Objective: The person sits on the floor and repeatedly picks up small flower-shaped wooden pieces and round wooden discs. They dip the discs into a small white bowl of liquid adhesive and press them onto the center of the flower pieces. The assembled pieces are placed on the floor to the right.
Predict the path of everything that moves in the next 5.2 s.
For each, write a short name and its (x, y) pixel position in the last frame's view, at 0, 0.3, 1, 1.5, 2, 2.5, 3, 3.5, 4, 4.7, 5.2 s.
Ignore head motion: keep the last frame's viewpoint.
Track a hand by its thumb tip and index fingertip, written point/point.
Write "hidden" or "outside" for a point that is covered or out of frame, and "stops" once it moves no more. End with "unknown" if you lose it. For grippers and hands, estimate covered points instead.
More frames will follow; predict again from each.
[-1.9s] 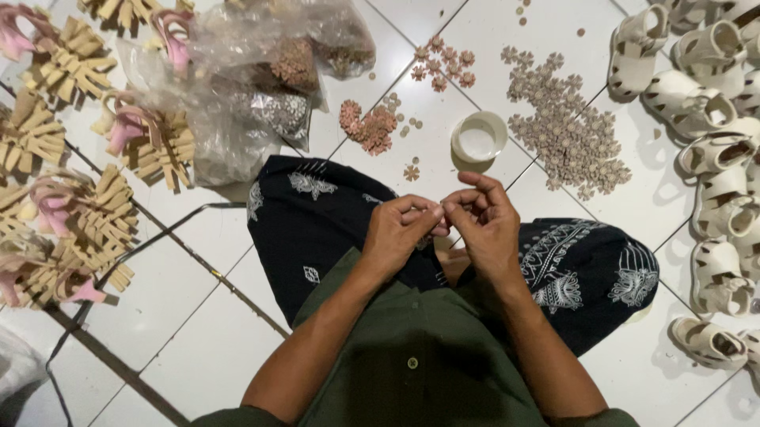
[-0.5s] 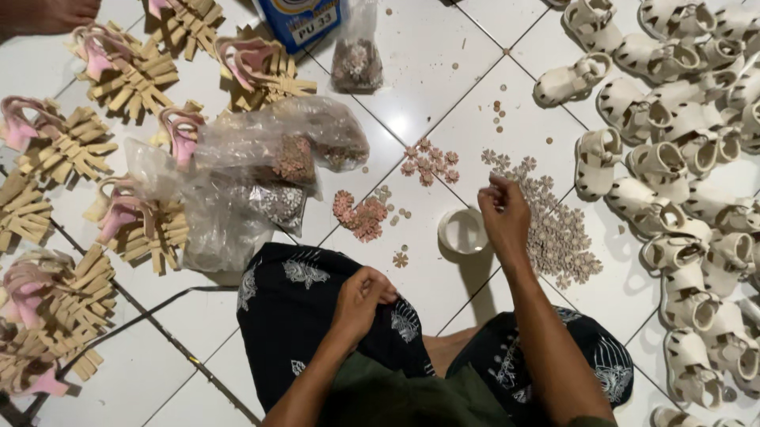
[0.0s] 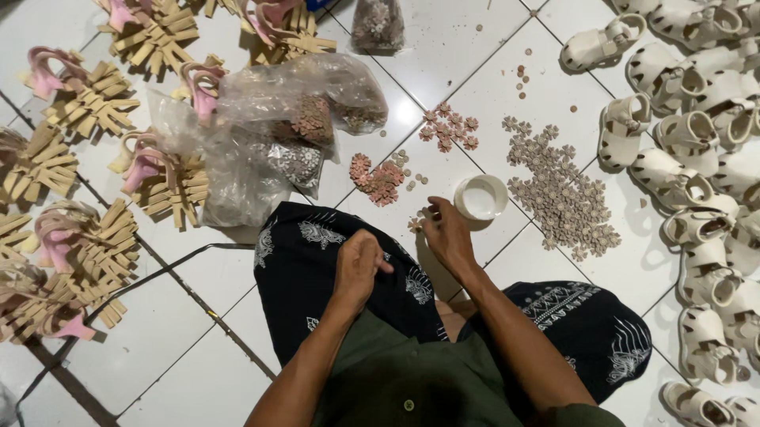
pink flower piece: hidden hidden (401, 197) (427, 231) (410, 238) (412, 235) (420, 233) (423, 235) (422, 238) (400, 241) (391, 243)
left hand: (375, 236)/(380, 253) (380, 243)/(384, 251) (377, 235)/(379, 243) (418, 233)/(414, 216) (402, 229)/(407, 229) (403, 228)/(409, 228) (414, 228)/(421, 227) (419, 231)/(424, 229) (414, 230)/(420, 230) (388, 233)/(396, 233) (381, 236)/(390, 238)
right hand: (421, 213)/(428, 195) (412, 187)/(419, 165) (394, 193)/(404, 169) (430, 231)/(435, 207) (452, 215)/(471, 193) (465, 218)/(479, 220) (432, 257)/(427, 235) (432, 257)/(426, 232) (445, 258)/(439, 241) (427, 190)/(437, 169) (419, 183)/(415, 160)

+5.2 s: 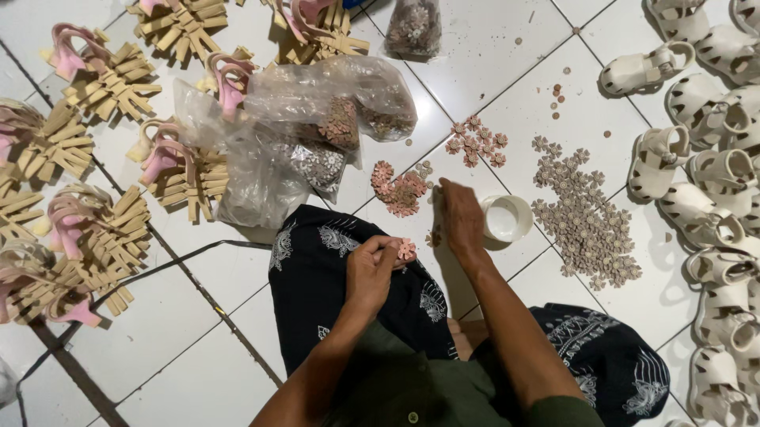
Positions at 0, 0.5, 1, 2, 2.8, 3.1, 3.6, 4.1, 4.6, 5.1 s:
pink flower piece: (405, 250) (407, 247) (432, 247) (445, 258) (450, 271) (445, 266) (445, 273) (447, 276) (442, 270) (448, 284)
small round wooden disc: hidden (441, 211) (437, 250) (446, 255) (451, 268) (445, 265) (445, 272) (443, 270) (442, 269) hidden
left hand: (396, 243)/(405, 245) (396, 239)/(405, 240) (423, 241)/(431, 240) (435, 251)/(445, 248) (448, 265)/(452, 261) (428, 248)/(449, 257) (439, 261)/(450, 267) (445, 270)/(450, 269) (419, 249)/(443, 264) (446, 272)/(449, 273)
right hand: (439, 192)/(438, 168) (439, 208)/(449, 187) (445, 255)/(464, 232) (452, 260)/(473, 227) (463, 266)/(478, 236) (463, 264)/(476, 238) (460, 268)/(475, 239) (461, 268)/(475, 242) (458, 267)/(472, 240) (466, 268)/(477, 244)

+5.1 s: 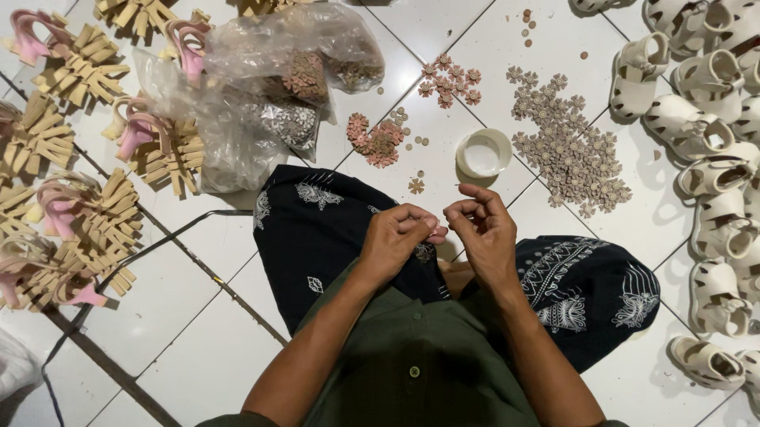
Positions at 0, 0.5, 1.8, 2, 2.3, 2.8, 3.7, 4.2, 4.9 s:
left hand: (432, 219)/(437, 221) (425, 211)/(439, 214) (423, 200)/(424, 215) (417, 194)/(418, 209) (443, 208)/(448, 209) (395, 184)/(398, 191) (447, 228)/(459, 239) (448, 226)/(466, 229) (448, 222)/(473, 227)
right hand: (452, 214)/(462, 189) (443, 206)/(452, 179) (564, 159)/(585, 144) (563, 148)/(585, 128) (603, 158)/(630, 137) (518, 184)/(535, 163) (463, 240)/(476, 198) (462, 231)/(475, 200) (459, 229)/(473, 202)

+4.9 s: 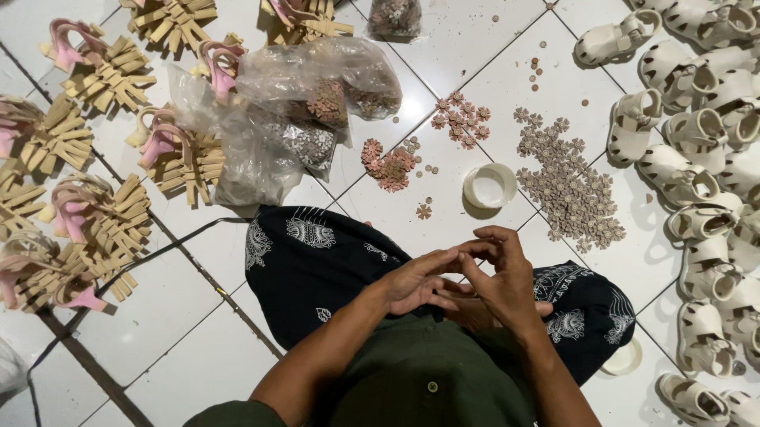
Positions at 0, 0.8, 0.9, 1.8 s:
left hand: (452, 249)/(473, 255) (412, 208)/(410, 226) (405, 208)/(407, 215) (414, 210)/(404, 199)
right hand: (462, 256)/(477, 231) (465, 220)/(472, 205) (440, 209)/(452, 185) (436, 182)/(449, 162)

